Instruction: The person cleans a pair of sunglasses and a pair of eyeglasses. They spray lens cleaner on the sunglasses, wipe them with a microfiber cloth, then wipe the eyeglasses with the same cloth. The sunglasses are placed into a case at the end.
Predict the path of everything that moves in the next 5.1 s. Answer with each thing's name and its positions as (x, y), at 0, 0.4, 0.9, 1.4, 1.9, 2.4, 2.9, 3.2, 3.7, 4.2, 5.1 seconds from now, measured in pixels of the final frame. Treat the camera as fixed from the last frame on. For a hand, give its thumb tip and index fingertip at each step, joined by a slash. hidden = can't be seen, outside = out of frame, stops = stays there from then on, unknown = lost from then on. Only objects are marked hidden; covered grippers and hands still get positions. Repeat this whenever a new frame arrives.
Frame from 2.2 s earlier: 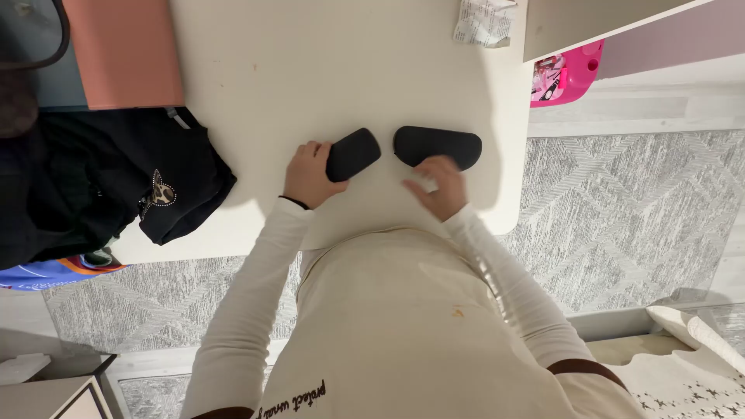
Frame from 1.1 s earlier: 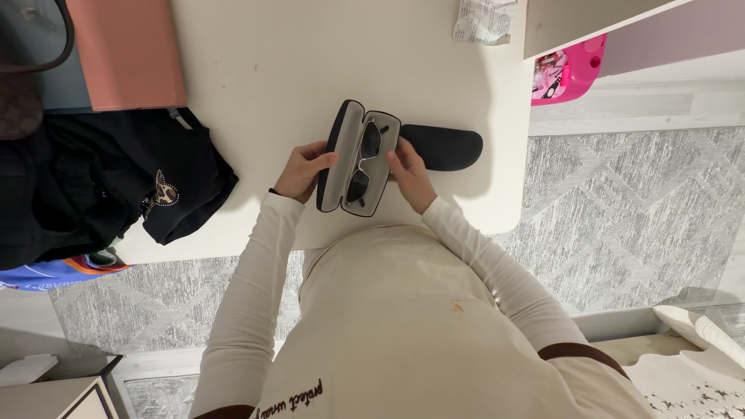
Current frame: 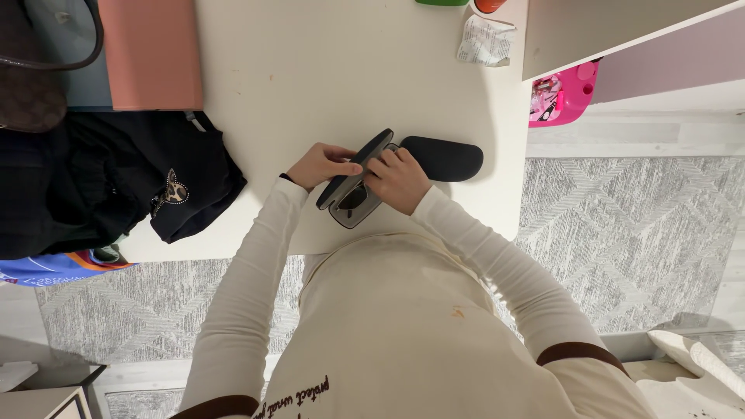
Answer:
black rectangular glasses case: (359, 180) (333, 170) (344, 191) (354, 197) (357, 199) (359, 212) stops
black oval glasses case: (441, 159) (441, 159) (441, 159) (441, 159) (436, 158) (404, 170) (406, 178) (417, 174) (413, 158) (383, 147) (359, 141)
metal-framed sunglasses: (362, 184) (405, 154) (360, 132) (353, 138) (357, 145) stops
black-framed eyeglasses: hidden hidden hidden hidden hidden hidden hidden hidden hidden (378, 159) (442, 171)
black microfiber cloth: hidden hidden hidden hidden hidden hidden hidden (406, 178) (401, 170) (489, 173) (466, 154)
left hand: (359, 170)/(356, 156) (344, 188)/(328, 155) (350, 205)/(357, 182) (361, 213)/(368, 186) (364, 220)/(369, 184) (407, 197)/(401, 157) (395, 209)/(386, 153) (392, 210)/(392, 165) (396, 203)/(393, 166) (376, 187)/(366, 146) (361, 184)/(344, 143)
right hand: (363, 171)/(374, 180) (412, 151)/(416, 153) (368, 132)/(370, 130) (357, 141)/(362, 134) (440, 181)/(431, 134) (404, 204)/(408, 145) (407, 211)/(413, 149) (443, 166)/(435, 137) (411, 183)/(413, 181) (495, 153)/(502, 150) (430, 156)/(436, 164)

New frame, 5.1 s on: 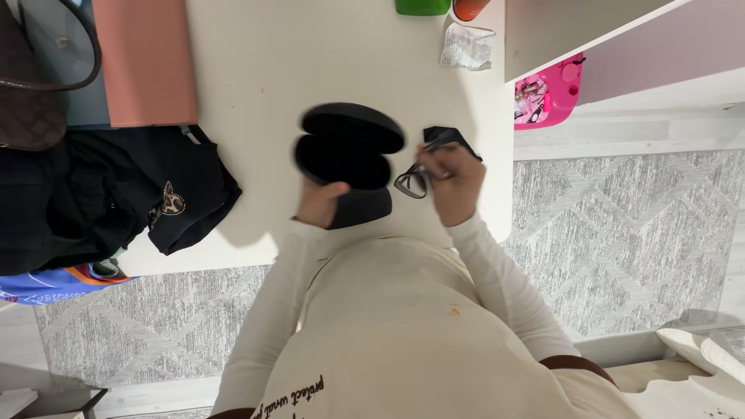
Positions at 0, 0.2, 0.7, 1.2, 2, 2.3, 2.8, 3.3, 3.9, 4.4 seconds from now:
black rectangular glasses case: (353, 208) (353, 208) (353, 208) (353, 208) (349, 213) (350, 210) (383, 220) stops
black oval glasses case: (347, 147) (273, 147) (244, 179) (244, 181) (241, 187) (241, 187) (241, 187) (247, 182) (267, 187) (261, 182)
black-framed eyeglasses: (426, 169) (440, 154) (416, 163) (414, 162) (393, 164) (391, 165) (391, 165) (389, 163) (385, 165) (385, 158)
black microfiber cloth: (449, 142) (449, 142) (449, 142) (449, 142) (449, 142) (439, 157) (412, 91) (402, 83) stops
left hand: (352, 190)/(334, 151) (289, 184)/(241, 135) (286, 190)/(239, 154) (280, 187)/(240, 153) (353, 224)/(331, 185) (338, 231)/(336, 192) (366, 236)/(372, 202) (274, 198)/(235, 146) (303, 204)/(280, 155) (305, 196)/(272, 145)
right hand: (415, 156)/(421, 164) (438, 148)/(433, 142) (416, 156)/(419, 153) (416, 158)/(419, 154) (398, 170)/(396, 174) (427, 165)/(442, 136) (420, 91)/(424, 77) (399, 165)/(405, 150) (412, 162)/(415, 150) (411, 155)/(413, 144)

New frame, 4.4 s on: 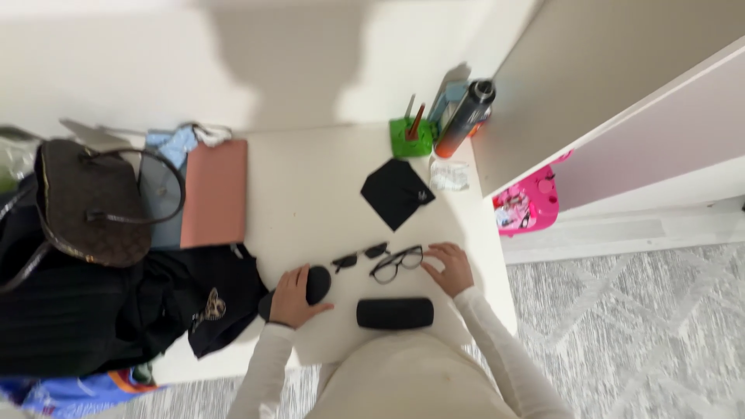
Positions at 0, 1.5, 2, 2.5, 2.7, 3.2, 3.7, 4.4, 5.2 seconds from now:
black oval glasses case: (297, 293) (304, 314) (299, 326) (299, 289) stops
metal-framed sunglasses: (361, 256) (361, 256) (361, 256) (361, 256) (361, 256) (361, 256) (365, 256) (371, 248) (386, 248)
small lens cleaner spray bottle: hidden hidden (548, 122) (396, 272) (396, 277) (421, 283) (428, 274) (427, 263) (424, 266)
left hand: (333, 307)/(307, 263) (308, 310)/(307, 291) (329, 331)/(300, 300) (398, 277)/(384, 245) (404, 276)/(388, 255) (364, 257)/(366, 257) (359, 266)/(358, 260) (374, 254)/(369, 259) (385, 249)/(388, 255)

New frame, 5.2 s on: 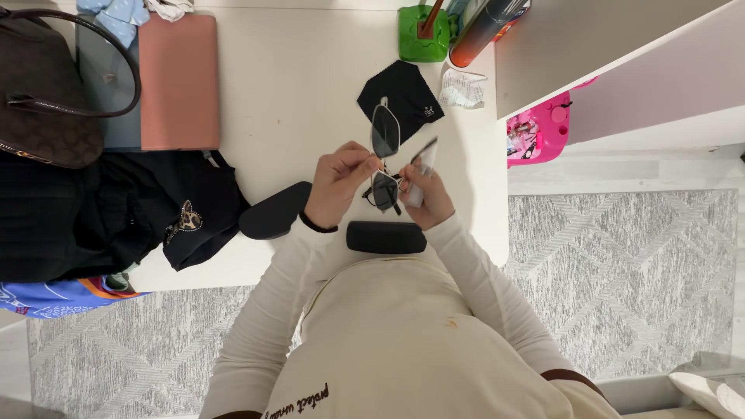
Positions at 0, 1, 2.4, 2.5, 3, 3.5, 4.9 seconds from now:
metal-framed sunglasses: (385, 162) (396, 201) (402, 188) (402, 188) (403, 188) (404, 178) (349, 152)
small lens cleaner spray bottle: (417, 184) (467, 176) (447, 191) (446, 191) (448, 190) (433, 208) (466, 165)
left hand: (380, 162)/(383, 170) (392, 197)/(396, 201) (397, 190)/(402, 189) (398, 188)/(403, 187) (399, 188)/(404, 186) (400, 179)/(404, 178) (347, 156)/(349, 156)
right hand: (408, 165)/(415, 168) (440, 169)/(460, 173) (457, 199)/(435, 167) (458, 198)/(435, 167) (460, 198)/(440, 169) (447, 215)/(426, 188) (453, 158)/(460, 158)

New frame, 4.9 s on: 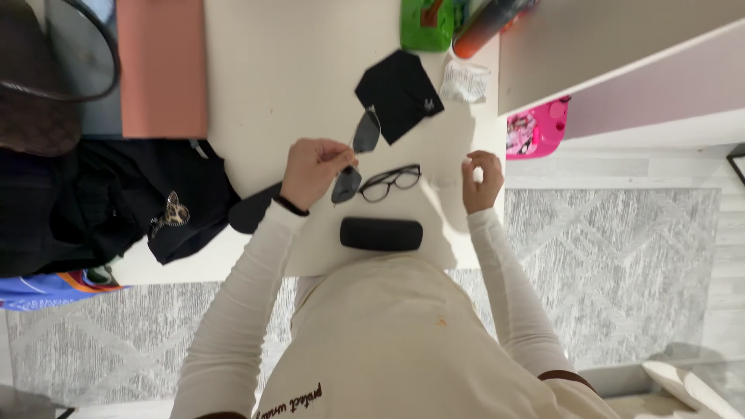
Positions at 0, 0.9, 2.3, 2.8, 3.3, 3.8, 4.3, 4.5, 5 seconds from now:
black microfiber cloth: (399, 95) (418, 95) (417, 175) (418, 179) (415, 193) (431, 187) (427, 190) (426, 197) (443, 189)
small lens cleaner spray bottle: (477, 175) (443, 178) stops
left hand: (351, 155)/(353, 155) (360, 165)/(365, 165) (398, 185)/(373, 214) (397, 187)/(375, 218) (400, 193)/(377, 221) (396, 198)/(388, 221) (403, 195)/(396, 221) (405, 194)/(403, 220) (397, 194)/(406, 198)
right hand: (459, 158)/(466, 158) (428, 104)/(429, 91) (424, 163)/(422, 159) (429, 160)/(420, 163) (420, 180)/(418, 175) (444, 165)/(438, 168) (420, 182)/(419, 185) (416, 194)/(419, 190) (449, 186)/(454, 183)

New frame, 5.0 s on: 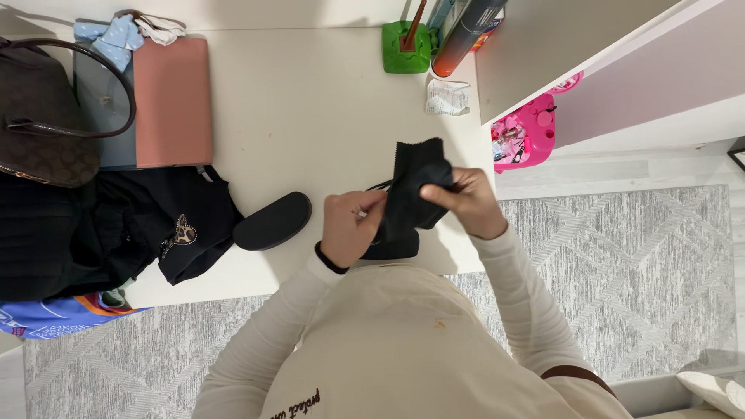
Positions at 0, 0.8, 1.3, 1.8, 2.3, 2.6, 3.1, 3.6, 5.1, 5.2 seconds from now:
metal-framed sunglasses: hidden (390, 212) (394, 215) (397, 219) (395, 207) (394, 205) (395, 199) (413, 211) (403, 189) (393, 190)
black microfiber cloth: (417, 186) (389, 164) (402, 176) (405, 178) (421, 172) (417, 173) (494, 158) (490, 206) (451, 182) (454, 179)
left hand: (380, 198)/(388, 200) (380, 190)/(390, 195) (383, 196)/(397, 215) (386, 196)/(389, 220) (391, 190)/(400, 201) (389, 191)/(398, 200) (387, 190)/(393, 197) (397, 210)/(407, 213) (397, 190)/(399, 196) (388, 179)/(390, 184)
right hand: (430, 190)/(435, 187) (427, 189)/(419, 175) (407, 178)/(412, 179) (411, 178)/(417, 183) (436, 155)/(437, 185) (427, 158)/(430, 193) (489, 146)/(491, 168) (486, 202)/(497, 195) (449, 192)/(442, 199) (449, 188)/(445, 194)

